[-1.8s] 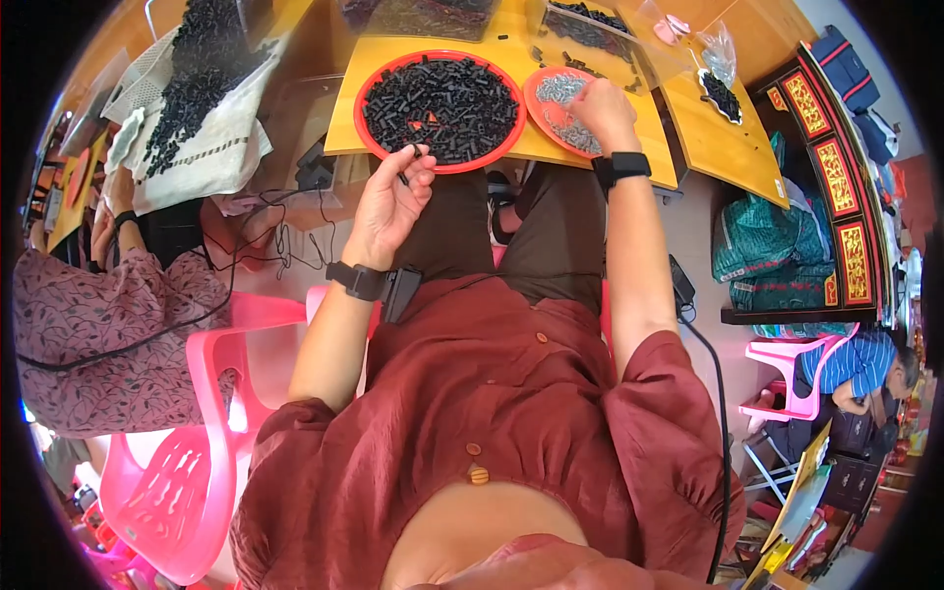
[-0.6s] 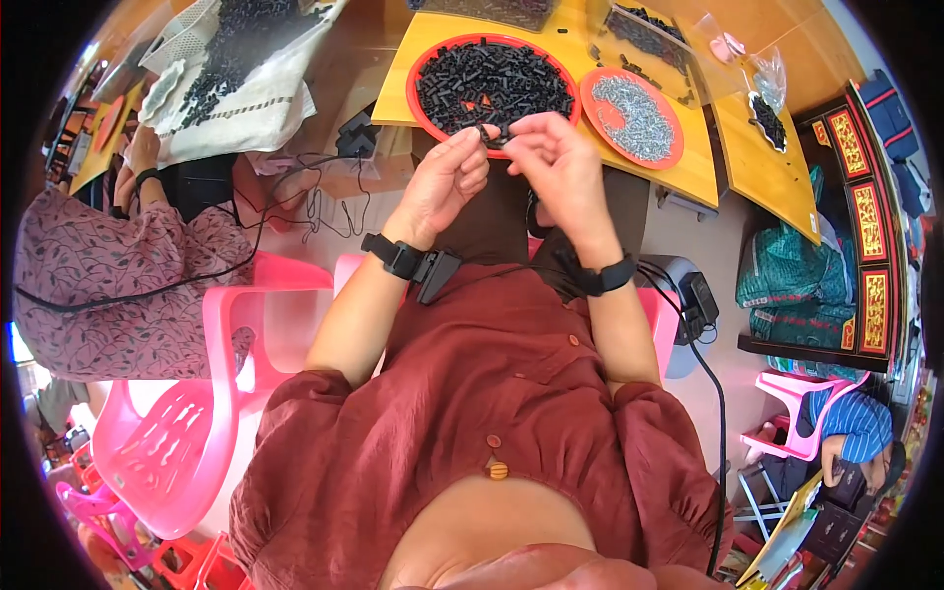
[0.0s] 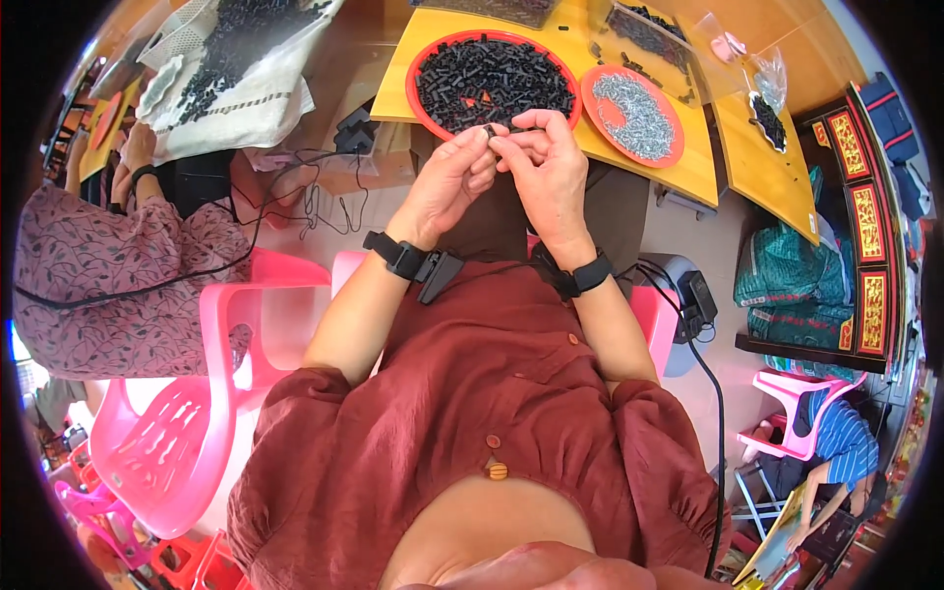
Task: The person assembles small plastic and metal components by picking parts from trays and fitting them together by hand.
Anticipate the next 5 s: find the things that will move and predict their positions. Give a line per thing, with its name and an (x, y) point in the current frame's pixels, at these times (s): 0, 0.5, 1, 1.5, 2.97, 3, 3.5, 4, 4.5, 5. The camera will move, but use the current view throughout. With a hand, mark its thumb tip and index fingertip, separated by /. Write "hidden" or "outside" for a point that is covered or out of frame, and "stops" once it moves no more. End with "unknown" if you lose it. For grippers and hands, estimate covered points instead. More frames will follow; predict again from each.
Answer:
small black plastic piece: (488, 131) (472, 127) (475, 128) (469, 126) (486, 136) (488, 136) (502, 142) (516, 183) (519, 185) (738, 106)
small black plastic piece: hidden (470, 152) (473, 153) (490, 158) hidden hidden hidden hidden hidden hidden
black wrist strap with camera: (581, 276) (581, 282) (569, 272) (578, 278) (579, 277) (580, 275) (599, 273) (623, 262) (620, 264) (684, 222)
left hand: (479, 131)/(504, 133) (460, 123)/(481, 125) (467, 124)/(494, 127) (460, 122)/(485, 123) (473, 126)/(505, 126) (475, 128)/(506, 128) (487, 138)/(511, 146) (505, 170)/(516, 185) (508, 173)/(523, 192) (498, 142)/(528, 175)
right hand: (498, 141)/(516, 127) (494, 157)/(501, 148) (480, 157)/(483, 148) (494, 162)/(504, 156) (494, 151)/(510, 130) (495, 151)/(511, 126) (500, 164)/(513, 138) (505, 200)/(530, 182) (513, 194)/(541, 192) (713, 82)/(714, 90)

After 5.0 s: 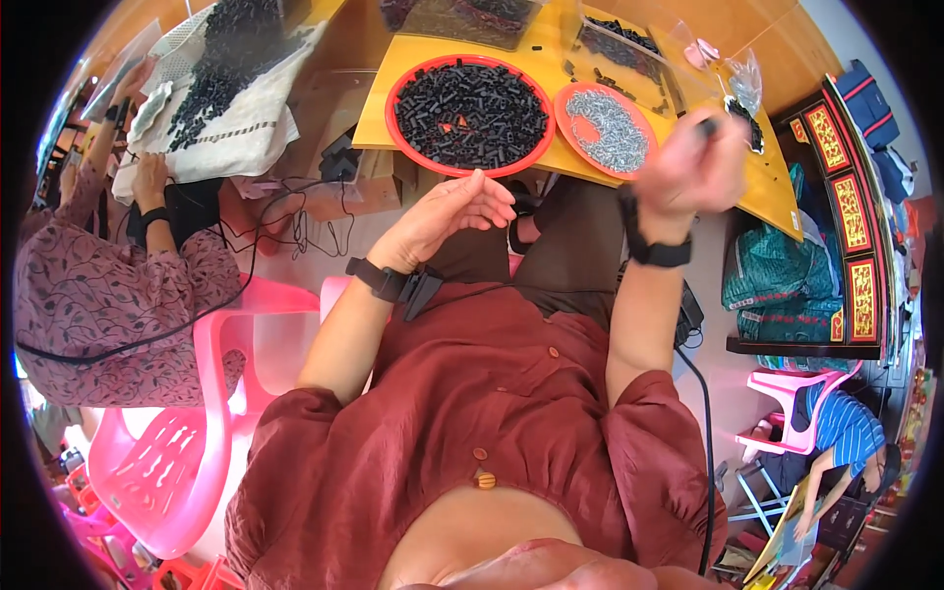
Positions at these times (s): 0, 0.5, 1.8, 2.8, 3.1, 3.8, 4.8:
black wrist strap with camera: (653, 245) (594, 172) (584, 255) (602, 320) (598, 321) (555, 331) (567, 268)
left hand: (477, 170)/(508, 201) (472, 163)/(495, 186) (547, 255)/(553, 241) (564, 320)/(606, 303) (561, 327)/(601, 312) (567, 298)/(570, 289) (529, 329)/(509, 280)
right hand: (681, 106)/(682, 114) (513, 89)/(525, 88) (522, 133)/(530, 137) (497, 209)/(512, 214) (489, 232)/(506, 237) (459, 294)/(453, 280) (470, 312)/(441, 305)

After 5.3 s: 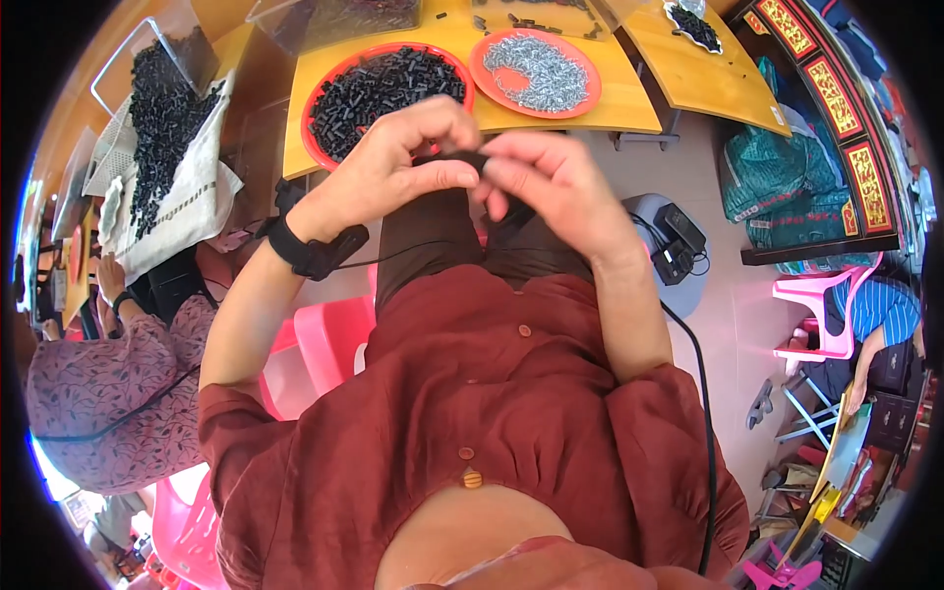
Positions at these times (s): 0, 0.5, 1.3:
black wrist strap with camera: (484, 184) (631, 93) (635, 81)
left hand: (474, 180)/(463, 154) (428, 100)/(434, 99) (414, 83)/(427, 87)
right hand: (495, 170)/(481, 178) (632, 57)/(626, 65) (620, 42)/(622, 57)

